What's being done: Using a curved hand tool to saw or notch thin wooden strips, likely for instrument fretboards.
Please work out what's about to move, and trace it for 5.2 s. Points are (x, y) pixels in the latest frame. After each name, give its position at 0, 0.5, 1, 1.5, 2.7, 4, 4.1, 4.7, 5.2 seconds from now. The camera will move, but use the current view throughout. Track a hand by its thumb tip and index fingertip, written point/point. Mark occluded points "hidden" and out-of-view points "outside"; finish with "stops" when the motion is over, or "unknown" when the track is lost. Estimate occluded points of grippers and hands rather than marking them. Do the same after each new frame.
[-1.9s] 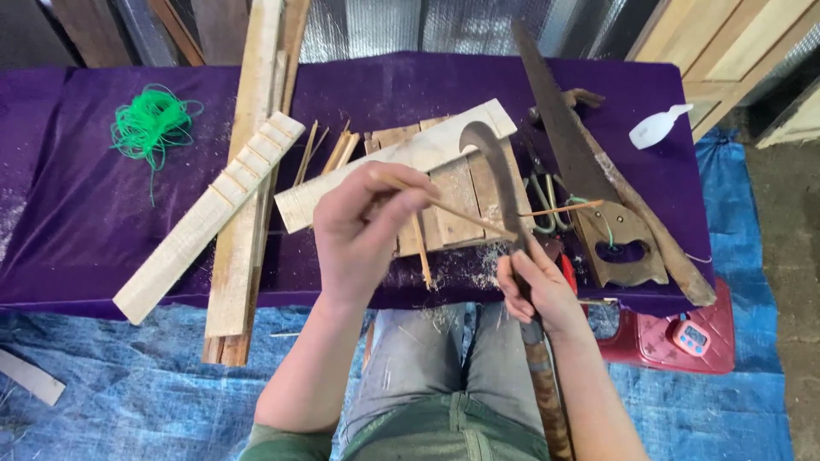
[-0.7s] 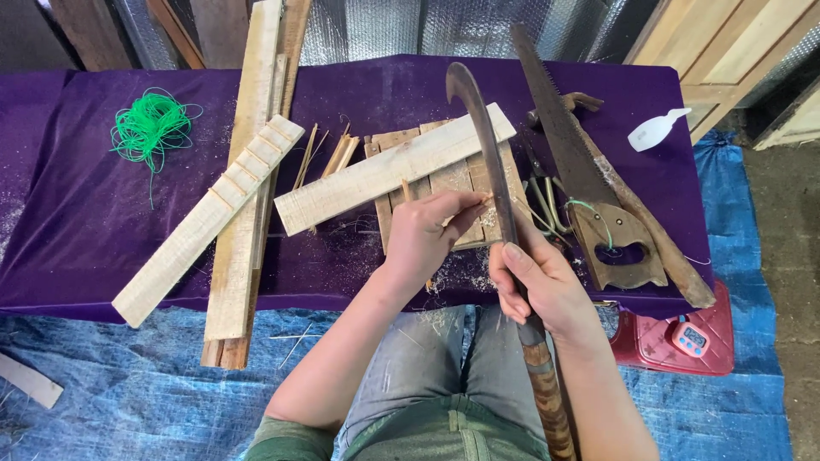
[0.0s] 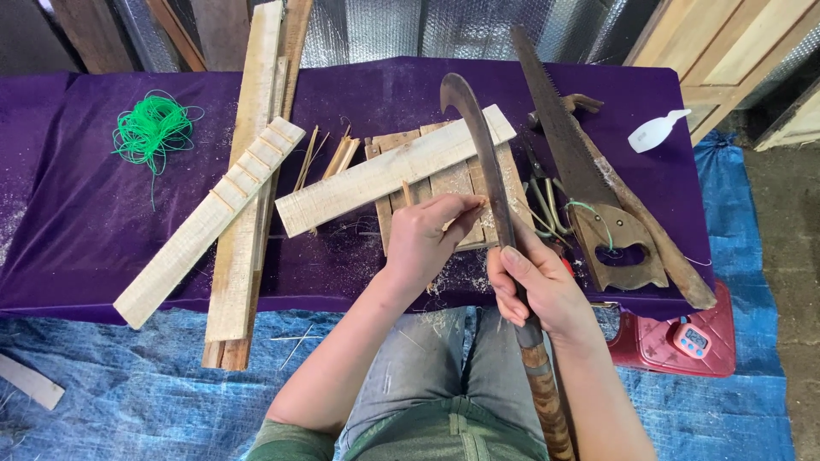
curved billhook knife with wooden handle: (518, 284) (562, 283) (626, 269) (501, 307) (467, 334) (467, 328) (466, 327) (480, 321) (471, 326)
thin wooden strip: (469, 206) (461, 202) (435, 188) (453, 255) (466, 248) (462, 270) (465, 266) (459, 268) (456, 261)
thin split wooden sliver: (538, 220) (528, 196) (540, 206) (509, 224) (501, 243) (431, 277) stops
left hand: (480, 210)/(483, 205) (457, 203)/(460, 200) (390, 168)/(395, 164) (428, 271)/(424, 258) (432, 269)/(448, 286) (418, 292)/(430, 306) (419, 295)/(431, 307) (407, 292)/(419, 310) (406, 288)/(419, 306)
right hand: (505, 249)/(489, 199) (567, 224)/(535, 246) (639, 224)/(617, 196) (489, 267)/(461, 233) (456, 349)/(461, 267) (456, 344)/(459, 264) (455, 343)/(458, 261) (470, 337)/(475, 252) (458, 344)/(461, 260)

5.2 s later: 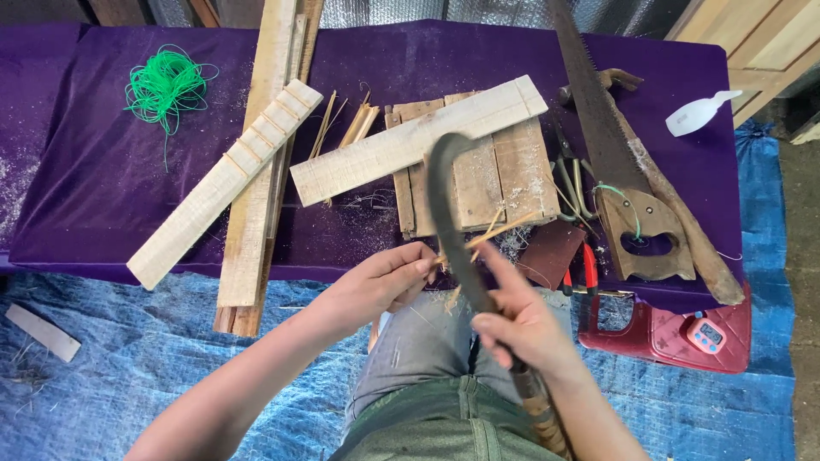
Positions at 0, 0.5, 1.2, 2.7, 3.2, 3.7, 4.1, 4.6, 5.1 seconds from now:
curved billhook knife with wooden handle: (488, 307) (506, 297) (471, 307) (466, 316) (493, 302) (512, 298) (496, 300) (516, 294) (464, 319)
thin wooden strip: (479, 239) (461, 238) (455, 231) (470, 228) (457, 241) (438, 234) (444, 232) (448, 230) (465, 232)
left hand: (424, 265)/(437, 284) (411, 264)/(422, 284) (407, 255)/(415, 272) (418, 245)/(446, 260) (418, 252)/(408, 281) (401, 249)/(399, 283) (402, 244)/(397, 278) (402, 243)/(411, 270) (419, 245)/(422, 269)
right hand: (474, 325)/(482, 239) (492, 305)/(500, 228) (457, 326)/(457, 247) (452, 331)/(447, 256) (480, 317)/(481, 244) (496, 319)/(504, 243) (480, 320)/(479, 243) (494, 313)/(496, 239) (447, 339)/(441, 263)

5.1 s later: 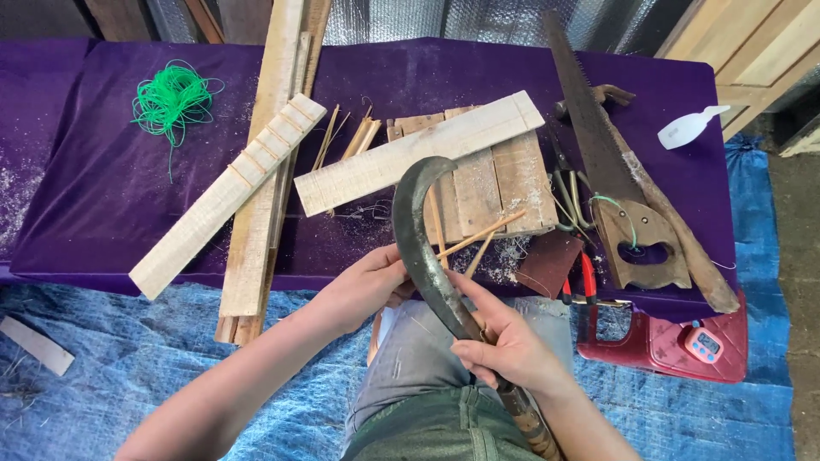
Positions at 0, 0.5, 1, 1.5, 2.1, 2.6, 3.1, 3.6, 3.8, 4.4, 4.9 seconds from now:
curved billhook knife with wooden handle: (466, 328) (472, 327) (473, 325) (483, 318) (475, 323) (479, 322) (501, 311) (508, 308) (472, 323) (479, 324) (501, 318)
thin wooden strip: (466, 242) (466, 240) (462, 245) (459, 242) (454, 246) (456, 244) (446, 252) (442, 252) (453, 249) (447, 233) (443, 256)
left hand: (421, 254)/(425, 278) (425, 254)/(445, 269) (423, 259)/(442, 276) (414, 257)/(410, 285) (416, 259)/(416, 284) (414, 261)/(409, 287) (406, 265)/(404, 291) (397, 270)/(407, 290) (403, 268)/(413, 289) (409, 256)/(422, 268) (415, 266)/(417, 293)
right hand: (451, 348)/(444, 272) (459, 345)/(452, 273) (460, 354)/(450, 274) (469, 343)/(464, 266) (462, 348)/(449, 276) (466, 347)/(457, 271) (483, 327)/(476, 257) (490, 322)/(489, 249) (459, 347)/(454, 270) (467, 337)/(463, 264) (480, 333)/(476, 257)

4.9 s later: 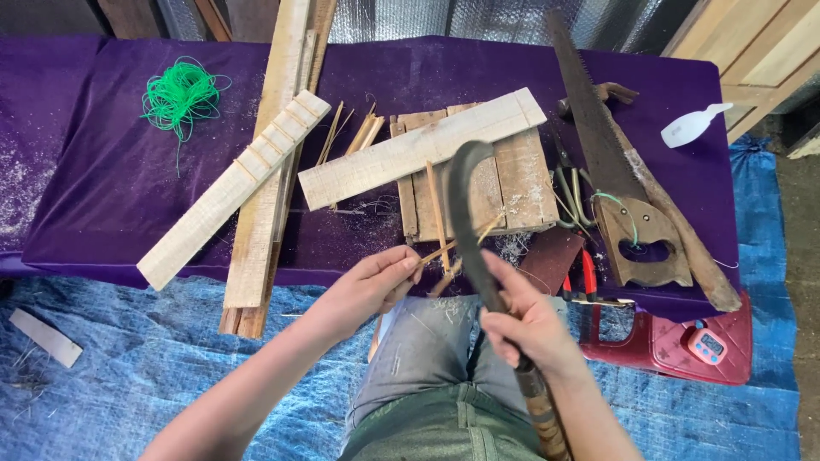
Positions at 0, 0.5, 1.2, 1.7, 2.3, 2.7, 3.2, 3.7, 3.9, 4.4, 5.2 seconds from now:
curved billhook knife with wooden handle: (500, 312) (481, 321) (556, 307) (487, 315) (482, 317) (485, 317) (548, 310) (497, 309) (507, 308) (475, 316) (525, 306)
thin wooden strip: (443, 250) (450, 252) (423, 244) (466, 251) (480, 256) (479, 257) (440, 262) (481, 260) (481, 262) (479, 251) (475, 263)
left hand: (416, 259)/(417, 286) (406, 272)/(417, 292) (402, 271)/(414, 276) (434, 264)/(450, 276) (445, 272)/(449, 286) (442, 274)/(450, 286) (412, 275)/(429, 287) (449, 281)/(453, 293) (448, 284)/(454, 294) (444, 266)/(466, 263) (442, 285)/(450, 292)
right hand: (479, 327)/(477, 252) (465, 332)/(459, 257) (575, 305)/(517, 257) (468, 321)/(468, 252) (464, 334)/(461, 257) (468, 335)/(467, 255) (537, 299)/(534, 237) (485, 317)/(483, 251) (493, 313)/(488, 253) (461, 324)/(459, 252) (511, 300)/(518, 228)

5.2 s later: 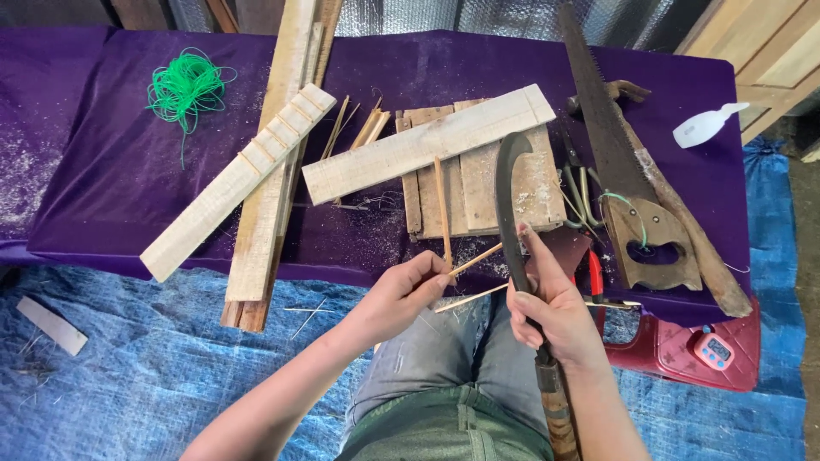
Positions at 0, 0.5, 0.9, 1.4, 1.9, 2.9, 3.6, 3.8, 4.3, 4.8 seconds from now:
curved billhook knife with wooden handle: (527, 305) (504, 311) (504, 311) (515, 310) (486, 319) (551, 311) (508, 308) (509, 309) (545, 306) (521, 305)
thin wooden strip: (477, 260) (474, 244) (477, 249) (466, 254) (470, 247) (456, 244) (475, 265) (475, 267) (422, 235) (422, 241)
left hand: (443, 281)/(451, 289) (451, 268)/(451, 264) (442, 268)/(452, 270) (434, 273)/(444, 267) (434, 269)/(435, 269) (448, 265)/(457, 266) (475, 286)/(475, 281) (476, 288)/(474, 285) (445, 250)/(448, 248) (467, 248)/(466, 239)
right hand: (513, 298)/(522, 224) (491, 318)/(492, 242) (489, 313)/(490, 235) (494, 303)/(495, 234) (469, 318)/(465, 239) (536, 283)/(534, 222) (490, 284)/(496, 227) (492, 283)/(493, 234) (532, 269)/(527, 217) (518, 278)/(479, 237)

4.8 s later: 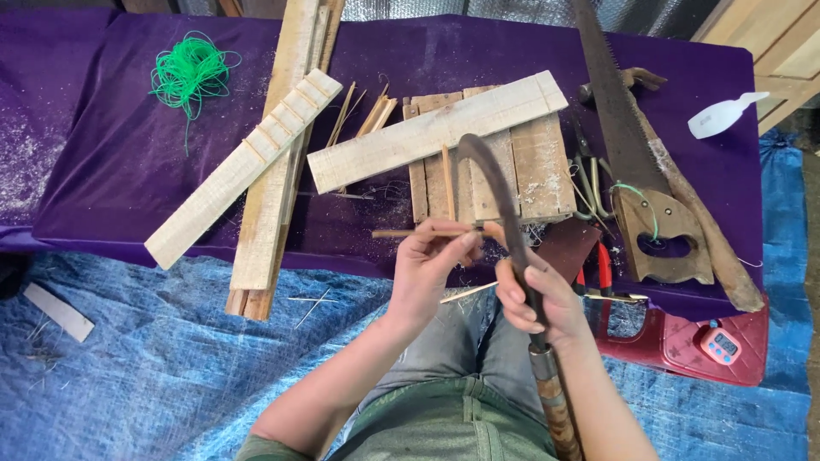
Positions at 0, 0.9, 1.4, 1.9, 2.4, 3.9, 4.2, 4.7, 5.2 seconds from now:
curved billhook knife with wooden handle: (529, 297) (520, 306) (473, 315) (470, 315) (475, 314) (464, 316) (472, 316) (498, 311) (543, 302)
thin wooden strip: (429, 232) (494, 228) (487, 239) (484, 242) (482, 241) (462, 250) (476, 250) (467, 254) (468, 262)
left hand: (475, 239)/(475, 230) (448, 265)/(457, 270) (435, 268)/(443, 279) (435, 263)/(450, 278) (435, 264)/(439, 284) (442, 258)/(434, 278) (436, 269)/(430, 289) (431, 271)/(416, 295) (428, 280)/(409, 301)
right hand: (527, 270)/(488, 228) (501, 297)/(498, 225) (454, 322)/(457, 238) (451, 323)/(455, 240) (461, 330)/(463, 239) (450, 322)/(450, 242) (460, 326)/(461, 243) (480, 316)/(483, 234) (527, 288)/(531, 219)

